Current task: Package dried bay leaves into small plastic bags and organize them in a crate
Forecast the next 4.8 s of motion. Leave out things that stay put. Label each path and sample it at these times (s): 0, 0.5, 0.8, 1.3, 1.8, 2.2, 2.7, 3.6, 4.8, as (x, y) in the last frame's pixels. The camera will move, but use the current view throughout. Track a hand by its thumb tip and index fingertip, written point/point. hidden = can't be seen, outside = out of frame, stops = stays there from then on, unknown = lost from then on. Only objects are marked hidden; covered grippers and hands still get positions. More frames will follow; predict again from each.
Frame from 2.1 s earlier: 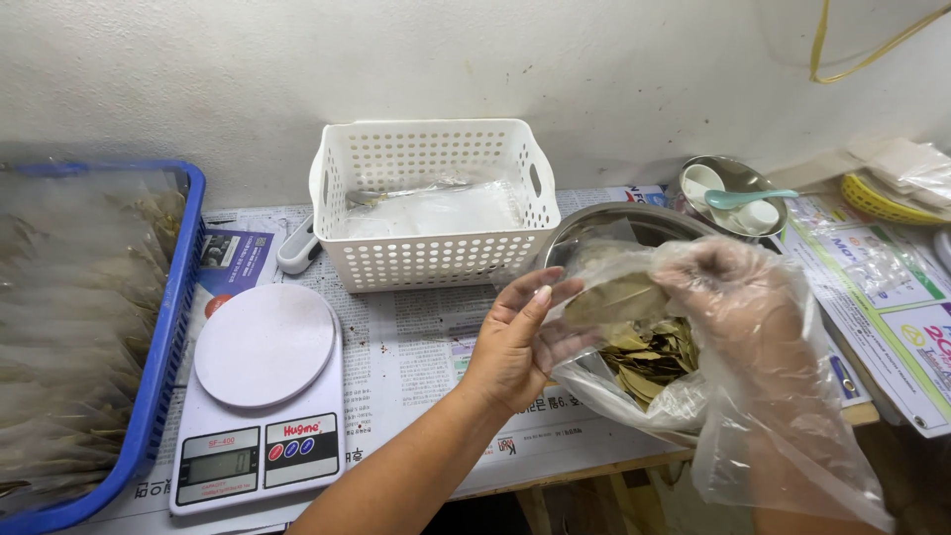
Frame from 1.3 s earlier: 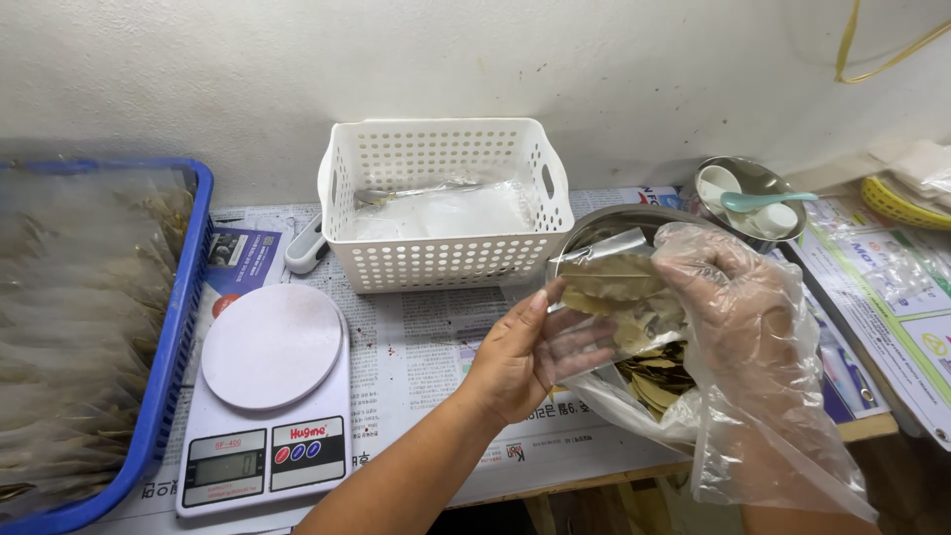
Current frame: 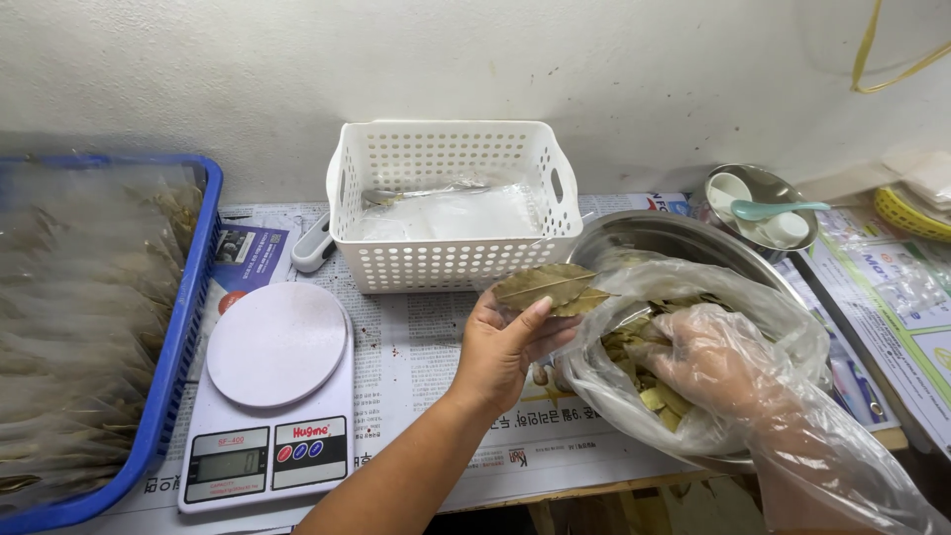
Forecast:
small clear plastic bag: (553, 291) (569, 298) (585, 311) (587, 323) (582, 312) (596, 325) (598, 328) (625, 350) (579, 345)
bunch of dried bay leaves: (550, 290) (563, 297) (578, 310) (580, 320) (579, 310) (592, 322) (583, 326) hidden hidden
bunch of dried bay leaves: (654, 339) (681, 303) (726, 286) (657, 311) (677, 293) (670, 304) (648, 306) (636, 356) hidden
left hand: (550, 301)/(536, 284) (539, 299)/(553, 290) (556, 313)/(565, 300) (560, 319)/(566, 309) (554, 314)/(561, 301) (568, 328)/(579, 314) (576, 334)/(590, 306) (568, 329)/(583, 296) (584, 346)/(580, 323)
right hand: (635, 353)/(646, 349) (684, 310)/(695, 304) (800, 310)/(741, 297) (674, 317)/(669, 316) (735, 277)/(748, 272) (687, 316)/(692, 300) (653, 310)/(664, 276) (705, 345)/(687, 341) (655, 332)/(631, 322)

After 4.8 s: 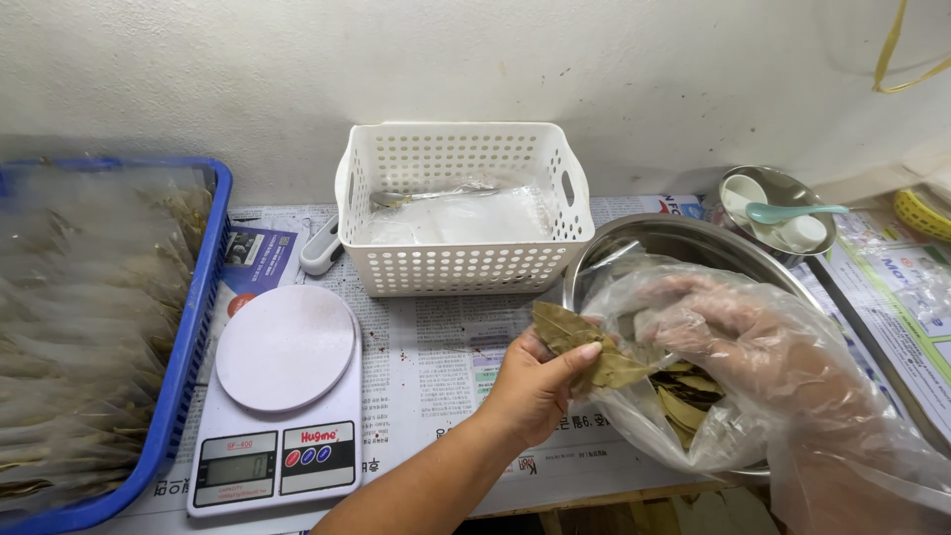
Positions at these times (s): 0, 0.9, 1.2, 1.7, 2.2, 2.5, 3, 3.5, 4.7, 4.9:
small clear plastic bag: (588, 348) (584, 317) (583, 320) (586, 323) (593, 324) (601, 330) (606, 339) (621, 348) (601, 320) (597, 323)
bunch of dried bay leaves: hidden hidden hidden hidden (702, 332) (723, 322) (702, 297) (702, 274) (600, 286) (605, 292)
left hand: (594, 349)/(589, 325) (568, 325)/(516, 281) (556, 320)/(510, 278) (560, 324)/(518, 280) (562, 329)/(521, 282) (571, 335)/(532, 284) (579, 341)/(539, 286) (593, 354)/(564, 310) (575, 331)/(546, 296) (583, 336)/(556, 296)
right hand: (667, 335)/(642, 325) (650, 348)/(649, 317) (625, 326)/(623, 309) (662, 349)/(683, 301) (688, 354)/(683, 353) (747, 323)/(739, 319) (713, 305)/(724, 293) (688, 288)/(682, 268) (685, 257)/(721, 274) (655, 310)/(657, 270)

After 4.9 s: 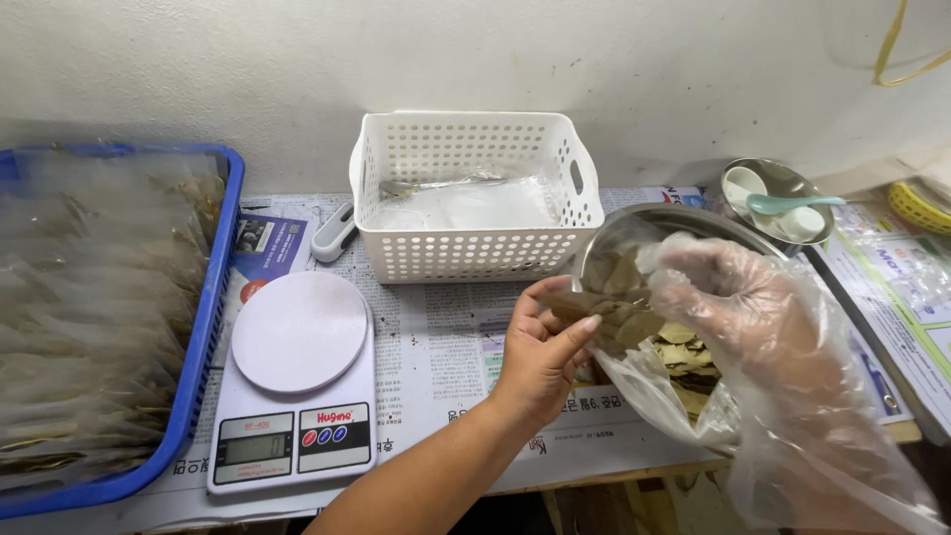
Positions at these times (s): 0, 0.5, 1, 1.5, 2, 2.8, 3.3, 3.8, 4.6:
small clear plastic bag: (609, 305) (351, 298) (208, 347) (208, 347) (208, 347) (262, 325) (173, 513) (104, 370) outside
left hand: (591, 322)/(563, 284) (184, 425)/(86, 378) outside (31, 492)/outside (64, 473)/(6, 449) (363, 415)/(328, 334) (255, 491)/(219, 405) (28, 194)/(58, 170) (70, 263)/(71, 246)
right hand: (664, 294)/(664, 257) (416, 254)/(430, 234) (340, 299)/(386, 286) (416, 297)/(424, 332) (432, 296)/(425, 310) (340, 310)/(356, 321) (273, 471)/(277, 445) (255, 355)/(234, 320) outside

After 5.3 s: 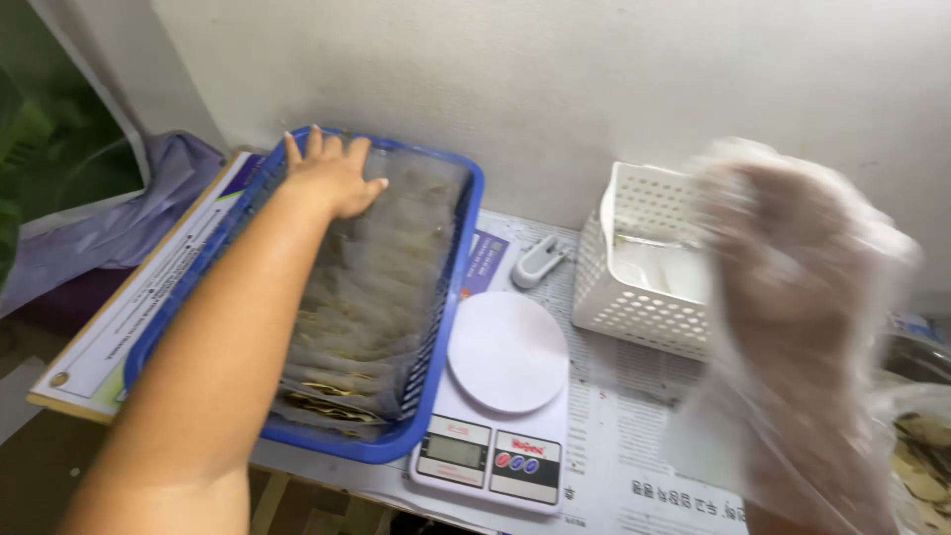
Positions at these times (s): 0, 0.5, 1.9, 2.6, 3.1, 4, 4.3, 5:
small clear plastic bag: hidden hidden (779, 190) (745, 356) (788, 438) (817, 406) (823, 405) (799, 412)
dried bay leaf: hidden hidden hidden hidden hidden outside outside (794, 422)
left hand: (387, 178)/(361, 142) (633, 205)/(659, 200) (749, 205)/(753, 201) (723, 387)/(710, 382) (762, 421)/(752, 413) (761, 372)/(746, 383) (765, 373)/(753, 384) (779, 417)/(772, 377)
right hand: (708, 175)/(707, 172) (874, 370)/(862, 361) (787, 364)/(784, 357) (838, 425)/(814, 421) (878, 491)/(817, 433) outside outside (911, 426)/(902, 425)

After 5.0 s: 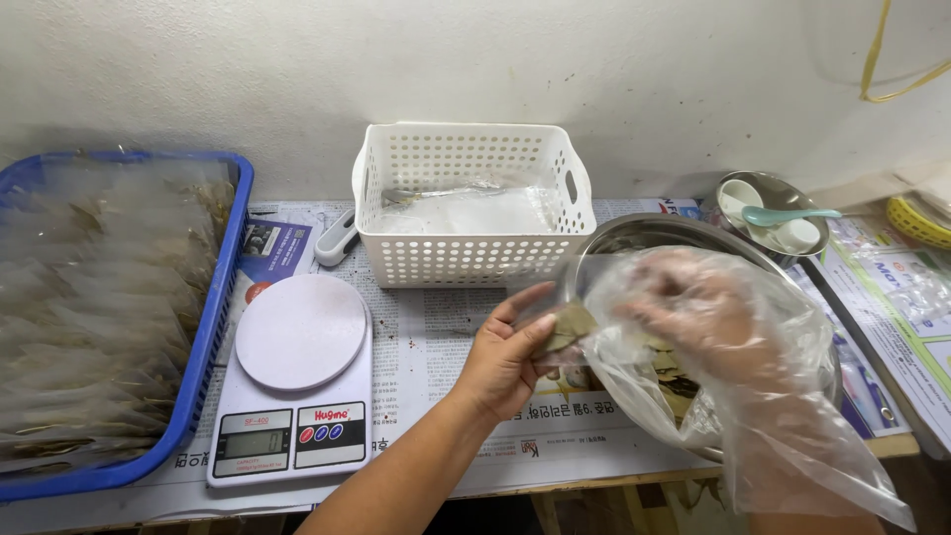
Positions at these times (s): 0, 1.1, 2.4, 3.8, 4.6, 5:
small clear plastic bag: (572, 312) (569, 310) (573, 321) (590, 332) (591, 333) (599, 330)
dried bay leaf: (571, 322) (554, 322) (565, 334) (575, 344) (574, 345) (588, 345)
bunch of dried bay leaves: hidden hidden (675, 308) (705, 303) (701, 317) (673, 319)
left hand: (554, 322)/(550, 287) (532, 311)/(536, 291) (543, 324)/(549, 303) (548, 324)/(557, 322) (554, 323)/(565, 322) (562, 329)/(565, 310)
right hand: (640, 296)/(641, 298) (666, 323)/(670, 280) (658, 312)/(675, 295) (696, 297)/(724, 318) (696, 317)/(730, 343) (675, 312)/(704, 337)

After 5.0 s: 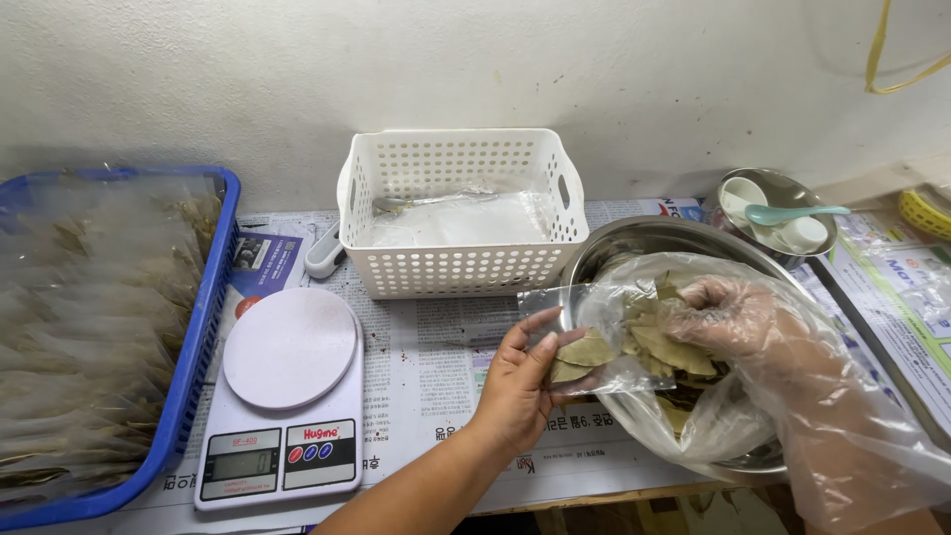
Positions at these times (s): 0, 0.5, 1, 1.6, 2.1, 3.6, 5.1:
small clear plastic bag: (591, 339) (597, 337) (617, 327) (610, 325) (589, 315) (592, 331) (558, 332)
bunch of dried bay leaves: (663, 330) (627, 328) (631, 316) (614, 322) (592, 314) (592, 331) hidden
bunch of dried bay leaves: hidden hidden hidden hidden hidden (681, 300) (574, 312)
left hand: (553, 339)/(557, 319) (598, 371)/(563, 318) (601, 367)/(584, 317) (604, 376)/(585, 319) (571, 350)/(561, 319) (571, 343)/(566, 318) (562, 348)/(550, 317)
right hand: (664, 324)/(696, 349) (652, 316)/(637, 307) (700, 313)/(710, 285) (633, 283)/(643, 282) (680, 276)/(669, 291) (701, 274)/(703, 273) (602, 290)/(583, 284)

